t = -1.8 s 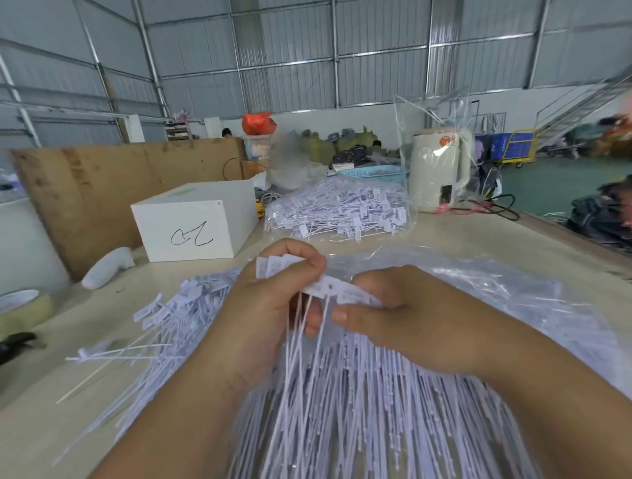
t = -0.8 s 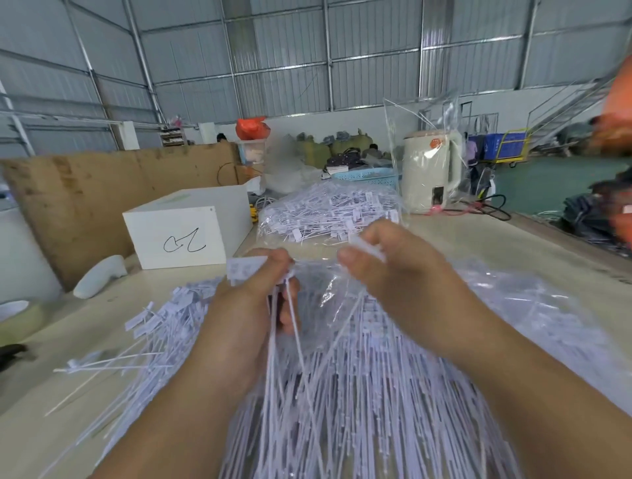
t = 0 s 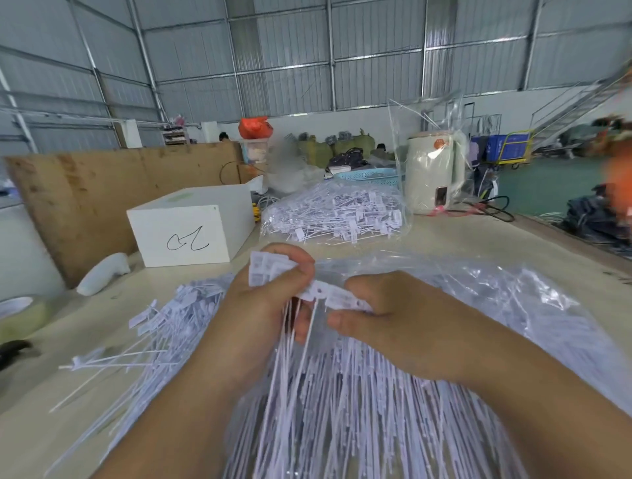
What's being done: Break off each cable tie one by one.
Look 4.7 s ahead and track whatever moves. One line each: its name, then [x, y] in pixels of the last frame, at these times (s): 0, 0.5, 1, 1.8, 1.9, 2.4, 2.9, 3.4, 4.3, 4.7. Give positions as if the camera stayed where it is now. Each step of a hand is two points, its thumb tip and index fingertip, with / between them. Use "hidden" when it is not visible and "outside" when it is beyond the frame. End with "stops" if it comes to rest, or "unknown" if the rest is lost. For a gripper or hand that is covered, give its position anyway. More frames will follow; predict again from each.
bunch of white tagged cable ties: [296, 301] [300, 304] [312, 305] [304, 320] [303, 314] [303, 309] [297, 314] [281, 298] [302, 306] [282, 296]
left hand: [309, 272]/[310, 265] [312, 264]/[308, 266] [330, 273]/[326, 275] [343, 285]/[325, 290] [338, 274]/[316, 283] [318, 262]/[323, 278] [337, 286]/[324, 275] [293, 251]/[290, 265] [321, 271]/[311, 265] [298, 249]/[286, 278]
right hand: [322, 308]/[359, 324] [311, 290]/[334, 316] [296, 317]/[306, 284] [318, 319]/[358, 340] [318, 307]/[354, 334] [309, 295]/[310, 277] [305, 319]/[309, 307] [359, 227]/[381, 277] [331, 286]/[364, 318] [374, 217]/[374, 266]

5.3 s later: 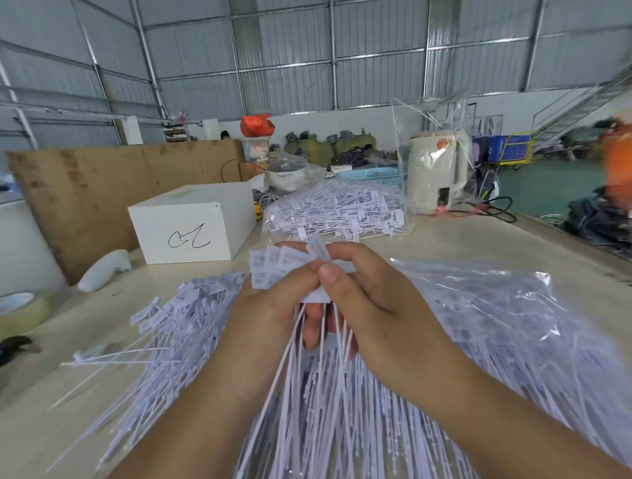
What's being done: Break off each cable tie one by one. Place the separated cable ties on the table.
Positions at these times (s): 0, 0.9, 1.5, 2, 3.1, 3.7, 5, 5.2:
bunch of white tagged cable ties: [308, 301] [267, 268] [279, 280] [322, 258] [216, 280] hidden hidden hidden
row of white tagged cable ties: hidden hidden hidden hidden hidden hidden [353, 316] [351, 286]
left hand: [326, 266]/[329, 282] [287, 266]/[268, 242] [300, 264]/[278, 244] [284, 247]/[247, 211] [231, 284]/[200, 291] [269, 267]/[250, 241] [263, 270]/[281, 265] [263, 274]/[295, 276]
right hand: [320, 262]/[309, 269] [288, 308]/[290, 291] [276, 341]/[279, 359] [310, 304]/[315, 315] [361, 293]/[378, 323] [359, 308]/[375, 322] [385, 334]/[384, 351] [394, 305]/[414, 323]

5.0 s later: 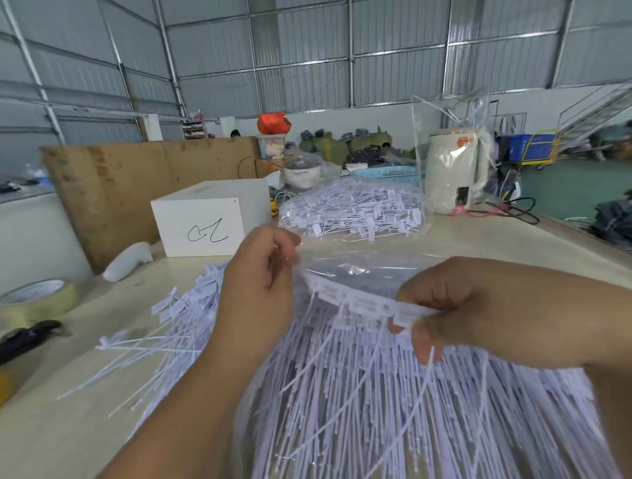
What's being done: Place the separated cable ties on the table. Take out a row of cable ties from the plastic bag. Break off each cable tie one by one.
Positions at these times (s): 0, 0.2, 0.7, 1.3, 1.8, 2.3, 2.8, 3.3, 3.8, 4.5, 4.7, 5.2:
row of white tagged cable ties: [370, 311] [369, 281] [361, 279] [365, 283] [364, 307] [336, 281] [331, 282] [338, 304] [325, 293] [327, 300] [325, 290] [324, 294]
left hand: [281, 264]/[300, 259] [281, 268]/[313, 270] [266, 228]/[327, 263] [325, 256]/[325, 275] [347, 281]/[340, 317] [304, 238]/[327, 281] [322, 259]/[335, 270] [345, 253]/[385, 289] [334, 256]/[344, 276] [343, 257]/[361, 285] [329, 252]/[332, 278] [340, 266]/[337, 286]
right hand: [403, 331]/[402, 347] [414, 301]/[434, 320] [383, 292]/[437, 301] [375, 290]/[393, 310] [381, 313]/[401, 340] [351, 272]/[378, 309] [352, 283]/[362, 321] [346, 309]/[371, 348] [329, 275]/[339, 328] [329, 279]/[364, 288] [345, 281]/[360, 316] [338, 288]/[364, 321]

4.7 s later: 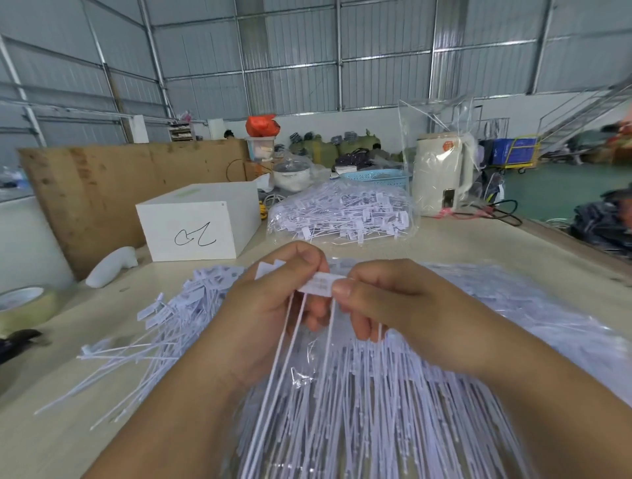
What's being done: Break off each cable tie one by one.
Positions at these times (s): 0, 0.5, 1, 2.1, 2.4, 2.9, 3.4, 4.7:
row of white tagged cable ties: [314, 294] [313, 298] [296, 289] [305, 296] [303, 283] [316, 295] [306, 297] [299, 290]
left hand: [318, 257]/[322, 282] [329, 270]/[327, 290] [304, 249]/[304, 264] [327, 267]/[327, 274] [313, 247]/[324, 249] [332, 254]/[350, 276] [318, 262]/[317, 264] [325, 258]/[316, 248]
right hand: [334, 285]/[349, 319] [327, 292]/[353, 324] [354, 248]/[352, 294] [330, 295]/[367, 321] [329, 266]/[337, 306] [323, 287]/[336, 305] [330, 304]/[358, 324] [326, 292]/[339, 322]

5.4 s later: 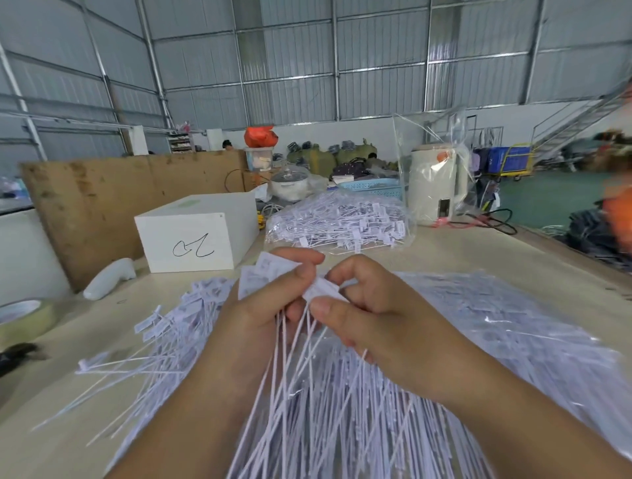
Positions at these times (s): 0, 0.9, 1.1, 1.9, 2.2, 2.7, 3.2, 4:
row of white tagged cable ties: [298, 308] [289, 301] [310, 313] [311, 312] [308, 308] [301, 301] [314, 312] [301, 314]
left hand: [314, 275]/[321, 262] [291, 257]/[290, 249] [344, 276]/[328, 257] [325, 282]/[320, 262] [339, 296]/[327, 264] [320, 270]/[322, 257] [331, 274]/[353, 270] [327, 292]/[315, 251]
right hand: [310, 301]/[324, 299] [354, 256]/[362, 287] [313, 310]/[311, 302] [328, 306]/[332, 338] [329, 304]/[330, 339] [336, 276]/[329, 319] [325, 285]/[330, 247] [314, 326]/[314, 335]

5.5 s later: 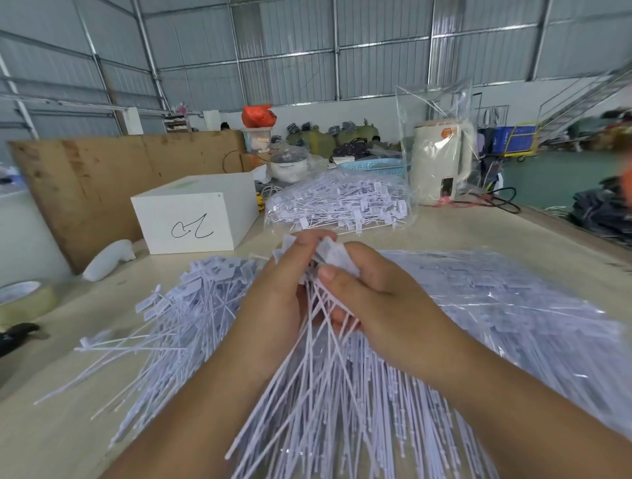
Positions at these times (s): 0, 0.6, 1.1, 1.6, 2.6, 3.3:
row of white tagged cable ties: [316, 288] [339, 289] [334, 283] [331, 267] [315, 250] [228, 261]
left hand: [331, 234]/[343, 238] [365, 325]/[370, 278] [357, 318]/[367, 254] [349, 293]/[363, 264] [351, 263]/[348, 280] [231, 270]/[218, 276]
right hand: [321, 263]/[312, 267] [345, 245]/[336, 257] [339, 253]/[343, 241] [314, 265]/[336, 228] [312, 290]/[294, 306] [360, 303]/[357, 320]

